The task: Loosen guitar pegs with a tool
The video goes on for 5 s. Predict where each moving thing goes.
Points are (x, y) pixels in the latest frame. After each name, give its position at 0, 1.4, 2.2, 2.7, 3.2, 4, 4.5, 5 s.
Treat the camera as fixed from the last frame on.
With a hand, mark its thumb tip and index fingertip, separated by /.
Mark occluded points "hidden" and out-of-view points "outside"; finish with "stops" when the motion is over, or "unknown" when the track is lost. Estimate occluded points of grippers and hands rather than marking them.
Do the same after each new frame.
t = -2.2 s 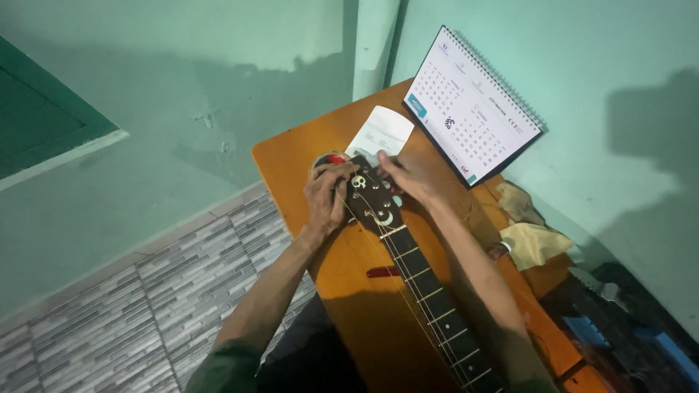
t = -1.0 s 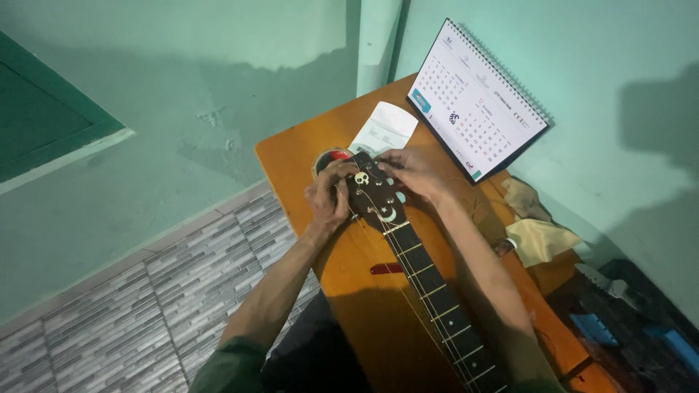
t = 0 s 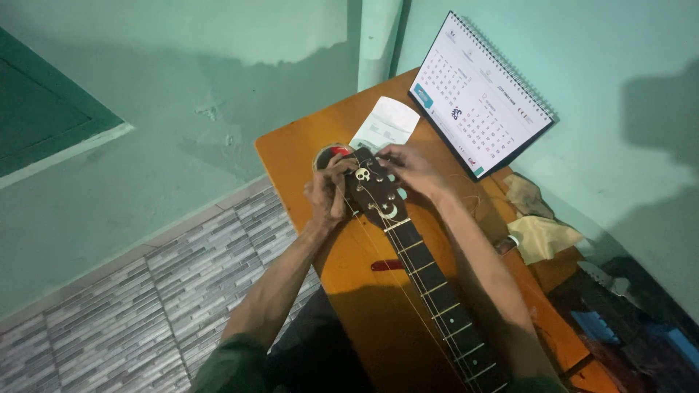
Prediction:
right hand: (379, 169)/(379, 159) (388, 172)/(376, 154) (380, 143)/(381, 147) (381, 170)/(374, 157) (376, 157)/(373, 160) (377, 172)/(383, 165) (380, 160)/(377, 163) (380, 153)/(375, 157)

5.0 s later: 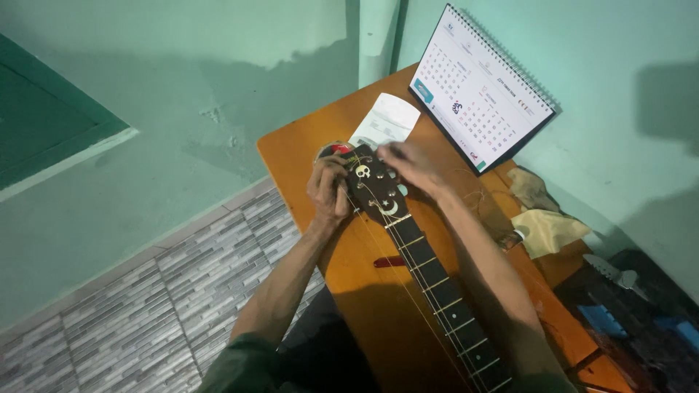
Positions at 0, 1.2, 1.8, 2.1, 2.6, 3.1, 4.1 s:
left hand: (339, 182)/(346, 176) (340, 183)/(348, 177) (338, 178)/(347, 170) (344, 183)/(351, 167) (342, 179)/(351, 165) (347, 172)/(357, 162) (347, 172)/(361, 161)
right hand: (381, 151)/(376, 155) (384, 154)/(385, 167) (383, 149)/(379, 154) (380, 162)/(376, 155) (379, 151)/(373, 143) (377, 154)/(366, 142) (377, 150)/(372, 138)

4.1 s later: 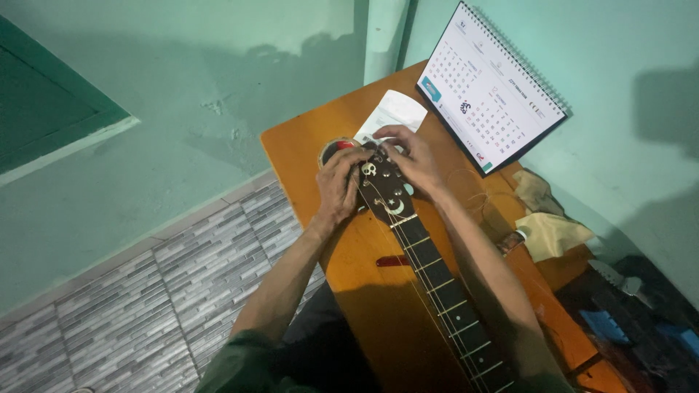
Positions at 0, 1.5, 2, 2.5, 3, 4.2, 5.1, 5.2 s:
red plastic peg winder: (392, 261) (392, 261) (392, 261) (392, 261) (392, 261) (454, 232) (424, 170) (426, 159)
acoustic guitar with skull sticker: (427, 263) (428, 263) (429, 263) (429, 263) (431, 263) (442, 275) (439, 268) (436, 267)
left hand: (353, 168)/(367, 157) (353, 166)/(361, 158) (351, 180)/(367, 155) (357, 178)/(356, 176) (355, 183)/(357, 167) (361, 193)/(365, 172) (358, 188)/(363, 170) (357, 185)/(362, 167)
right hand: (382, 147)/(378, 134) (377, 169)/(380, 143) (382, 168)/(380, 145) (379, 162)/(380, 147) (377, 156)/(371, 145) (466, 247)/(470, 234) (439, 190)/(420, 164) (433, 158)/(434, 162)

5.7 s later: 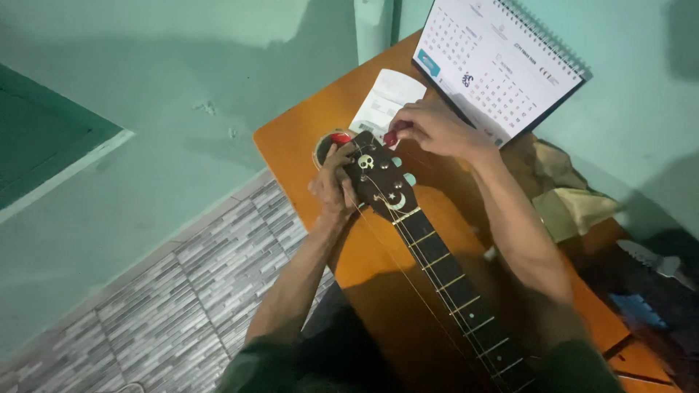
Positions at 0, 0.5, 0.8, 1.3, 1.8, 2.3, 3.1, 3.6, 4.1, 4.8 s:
red plastic peg winder: (395, 134) (391, 144) (390, 146) (391, 141) (387, 137) (393, 148) (392, 146) (391, 144) (395, 149) (390, 145)
left hand: (346, 181)/(350, 161) (331, 179)/(344, 165) (336, 180)/(347, 157) (351, 181)/(356, 150) (349, 182)/(357, 155) (350, 182)/(357, 161) (349, 183)/(358, 163) (350, 185)/(356, 165) (342, 179)/(354, 163) (343, 177)/(342, 159)
right hand: (395, 137)/(394, 135) (402, 147)/(400, 151) (400, 137)/(403, 140) (404, 141)/(403, 150) (391, 122)/(390, 124) (404, 148)/(403, 152) (402, 154)/(408, 163) (401, 141)/(406, 144) (405, 149)/(404, 155) (400, 152)/(407, 164)

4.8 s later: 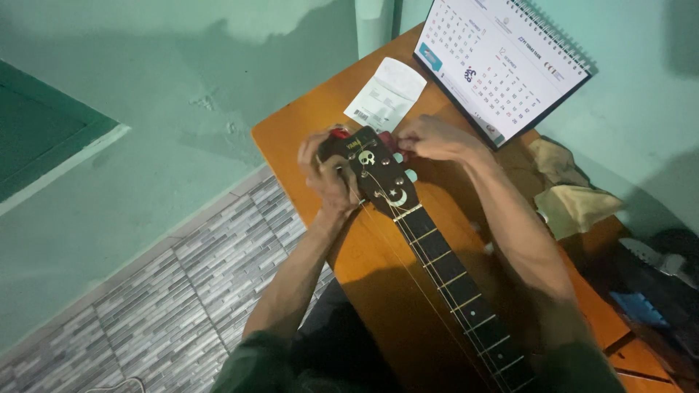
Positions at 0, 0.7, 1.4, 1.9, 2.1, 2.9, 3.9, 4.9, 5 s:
red plastic peg winder: (393, 142) hidden hidden hidden (424, 166) stops
left hand: (345, 172)/(345, 155) (345, 165)/(346, 161) (346, 166)/(342, 161) (348, 168)/(346, 166) (347, 175)/(347, 164) (350, 184)/(358, 155) stops
right hand: (404, 149)/(411, 162) (391, 136)/(389, 126) (363, 146)/(360, 141) (388, 137)/(389, 150) (390, 150)/(380, 144) (387, 144)/(384, 143) (387, 115)/(393, 126) (387, 140)/(377, 139) (384, 140)/(380, 141)

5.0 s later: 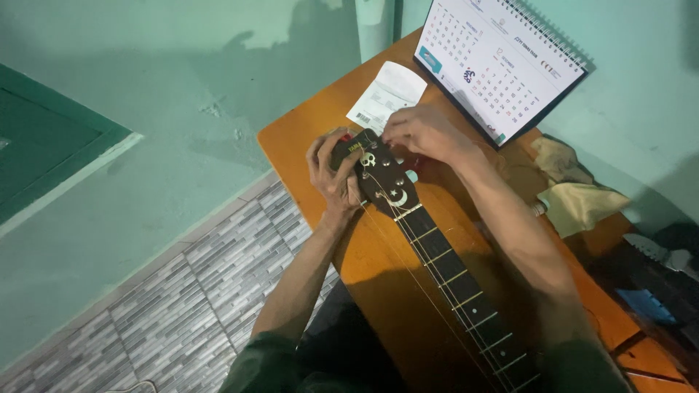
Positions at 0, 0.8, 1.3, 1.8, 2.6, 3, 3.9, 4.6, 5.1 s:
right hand: (389, 141)/(385, 142) (397, 138)/(386, 140) (390, 148)/(384, 144) (385, 152)/(380, 146) (392, 147)/(377, 140) (389, 153)/(381, 142) (390, 145)/(380, 127) (376, 130)/(374, 134) (383, 135)/(386, 156)

